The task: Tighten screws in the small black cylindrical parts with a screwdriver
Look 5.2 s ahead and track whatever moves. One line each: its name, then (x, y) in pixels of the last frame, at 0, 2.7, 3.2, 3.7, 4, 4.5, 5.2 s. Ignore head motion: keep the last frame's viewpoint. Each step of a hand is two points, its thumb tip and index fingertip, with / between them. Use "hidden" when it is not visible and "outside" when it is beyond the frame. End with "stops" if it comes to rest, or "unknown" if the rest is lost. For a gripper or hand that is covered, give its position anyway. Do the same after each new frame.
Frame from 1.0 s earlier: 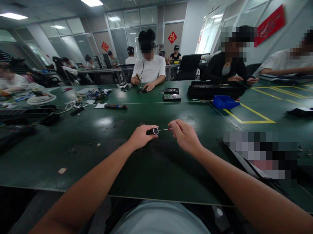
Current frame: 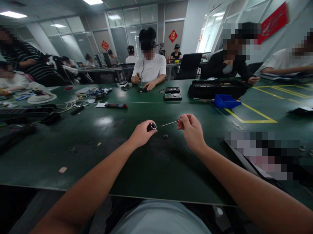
black cylindrical part with silver rim: (151, 127) hidden (28, 142) (27, 143) (28, 143) (67, 128) (145, 123)

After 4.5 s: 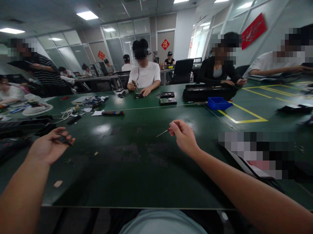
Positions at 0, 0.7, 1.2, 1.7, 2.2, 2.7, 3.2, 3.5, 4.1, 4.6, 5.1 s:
small red-handled screwdriver: (168, 131) (171, 127) (172, 124) (168, 129) (166, 131) (165, 131) (167, 130) (166, 129) (170, 127) (166, 131) (166, 132)
black cylindrical part with silver rim: (64, 140) (141, 130) (153, 137) stops
left hand: (64, 136)/(63, 130) (142, 128)/(147, 124) (155, 143)/(159, 134) (155, 141)/(158, 132) (156, 139)/(157, 130) (156, 139)/(157, 130) stops
right hand: (171, 123)/(170, 127) (176, 120)/(174, 123) (178, 120)/(176, 121) (172, 123)/(171, 126) (167, 127)/(173, 133) (167, 131)/(166, 129) (170, 126)/(168, 125) (171, 123)/(168, 126) (176, 120)/(173, 123) (167, 127)/(173, 134) (169, 126)/(166, 131)

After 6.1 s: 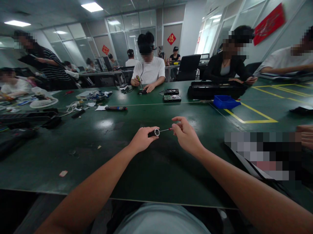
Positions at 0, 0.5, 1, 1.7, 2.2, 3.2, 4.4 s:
right hand: (173, 124)/(171, 121) (177, 119)/(174, 123) (176, 120)/(173, 124) (175, 121)/(173, 123) (172, 121)/(172, 126) (173, 123)/(169, 128) (178, 118)/(177, 123)

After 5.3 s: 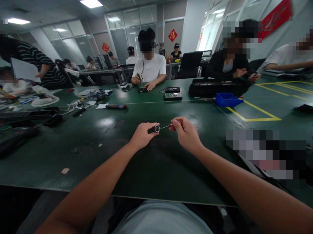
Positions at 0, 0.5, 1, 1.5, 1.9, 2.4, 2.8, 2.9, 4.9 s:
black cylindrical part with silver rim: (155, 129) (155, 131) (154, 132) (150, 124) (152, 130) (158, 140) (158, 142) (158, 141) (34, 144)
small round metal insert: (157, 129) (158, 130) (159, 132) (161, 142) (161, 142) (161, 142) (161, 143) (161, 143) hidden
left hand: (158, 133)/(160, 124) (159, 135)/(160, 126) (158, 135)/(160, 127) (155, 128)/(155, 120) (158, 131)/(158, 129) (161, 143)/(161, 141) (162, 146)/(162, 141) (162, 146)/(162, 142) (37, 139)/(34, 137)

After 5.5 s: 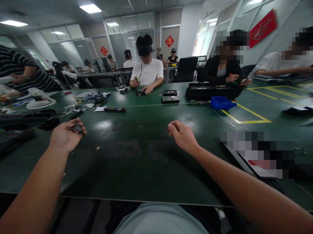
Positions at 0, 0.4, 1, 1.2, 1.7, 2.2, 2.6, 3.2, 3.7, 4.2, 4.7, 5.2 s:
black cylindrical part with silver rim: (77, 129) (138, 126) (153, 131) (153, 130) (153, 131) stops
left hand: (77, 127)/(79, 121) (143, 130)/(142, 123) (158, 134)/(158, 125) (156, 135)/(158, 126) (156, 134)/(157, 125) (158, 136)/(159, 126) stops
right hand: (169, 125)/(168, 129) (168, 127)/(167, 125) (165, 128)/(169, 132) (169, 125)/(171, 130) (174, 122)/(172, 120) (169, 125)/(173, 129) (172, 126)/(170, 127) (172, 124)/(167, 124) (172, 122)/(169, 124) (177, 117)/(175, 122) (175, 120)/(173, 124) (173, 122)/(171, 124)

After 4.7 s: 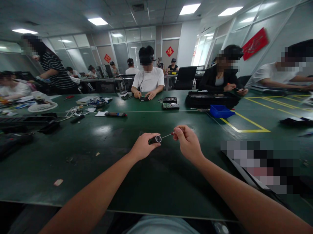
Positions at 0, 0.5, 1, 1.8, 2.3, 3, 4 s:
small round metal insert: (158, 138) (159, 139) (158, 140) (159, 139) (159, 142) (162, 144) hidden
left hand: (159, 144)/(160, 135) (159, 145)/(160, 136) (158, 144)/(160, 135) (159, 145)/(160, 137) (159, 146)/(160, 137) (157, 139)/(159, 132) (162, 146)/(162, 141)

